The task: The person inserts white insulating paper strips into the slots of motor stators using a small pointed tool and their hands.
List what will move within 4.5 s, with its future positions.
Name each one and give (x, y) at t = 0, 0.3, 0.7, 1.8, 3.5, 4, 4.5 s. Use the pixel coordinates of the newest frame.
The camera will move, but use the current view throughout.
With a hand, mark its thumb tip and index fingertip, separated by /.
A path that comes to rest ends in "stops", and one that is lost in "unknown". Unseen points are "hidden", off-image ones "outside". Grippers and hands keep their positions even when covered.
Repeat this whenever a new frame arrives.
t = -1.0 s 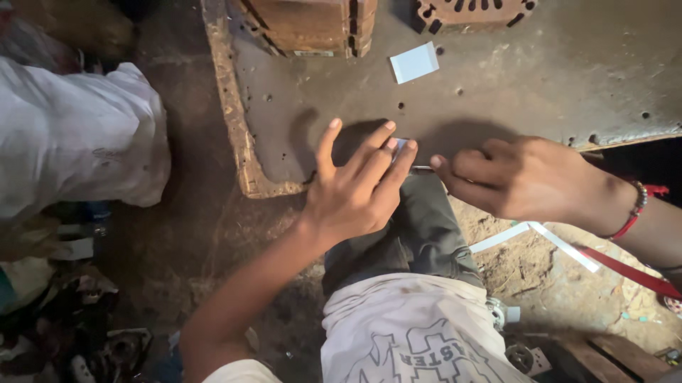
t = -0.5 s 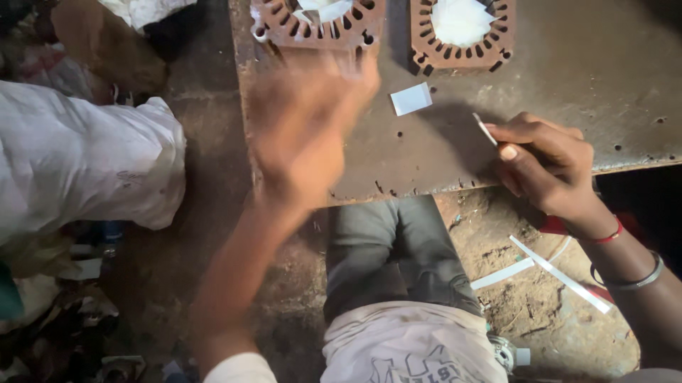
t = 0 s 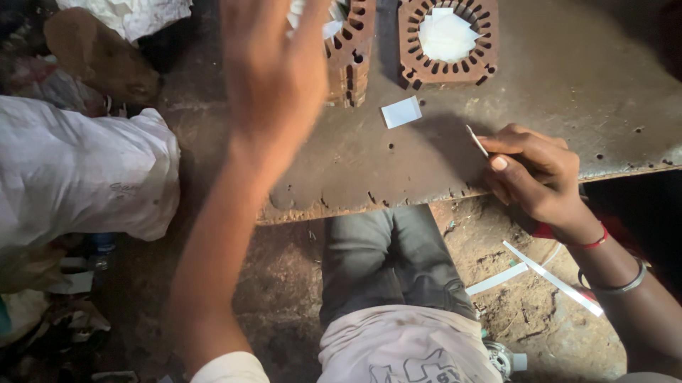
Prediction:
small flat metal tool: (477, 141) (476, 143) (462, 156) (429, 206) (485, 152) (487, 157) (501, 149)
white insulating paper piece: (402, 112) (406, 108) (405, 171) (396, 185) hidden hidden hidden
right hand: (495, 158)/(478, 145) (495, 160)/(479, 149) (484, 173)/(469, 156) (480, 229)/(436, 211) (498, 167)/(486, 152) (501, 172)/(489, 158) (511, 165)/(498, 154)

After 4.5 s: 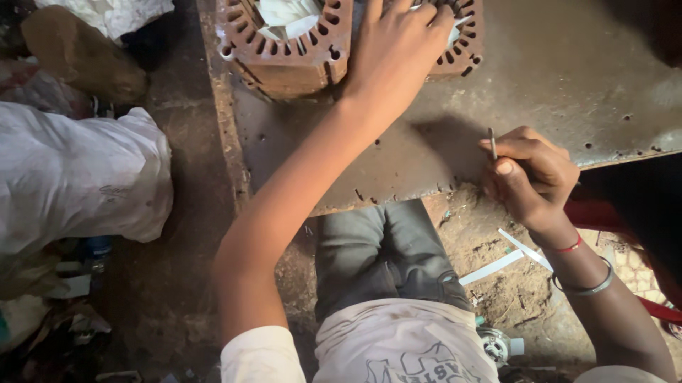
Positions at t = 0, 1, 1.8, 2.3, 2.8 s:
small flat metal tool: (492, 144) (498, 144) (503, 148) (500, 148) (454, 159)
white insulating paper piece: hidden hidden (460, 28) (451, 114) (393, 157)
left hand: (430, 36)/(441, 11) (431, 32)/(432, 27) (437, 30)/outside (429, 121)/(449, 99) (403, 189)/(404, 162)
right hand: (502, 160)/(489, 149) (503, 159)/(491, 148) (509, 164)/(495, 151) (507, 164)/(495, 153) (484, 182)/(467, 157)

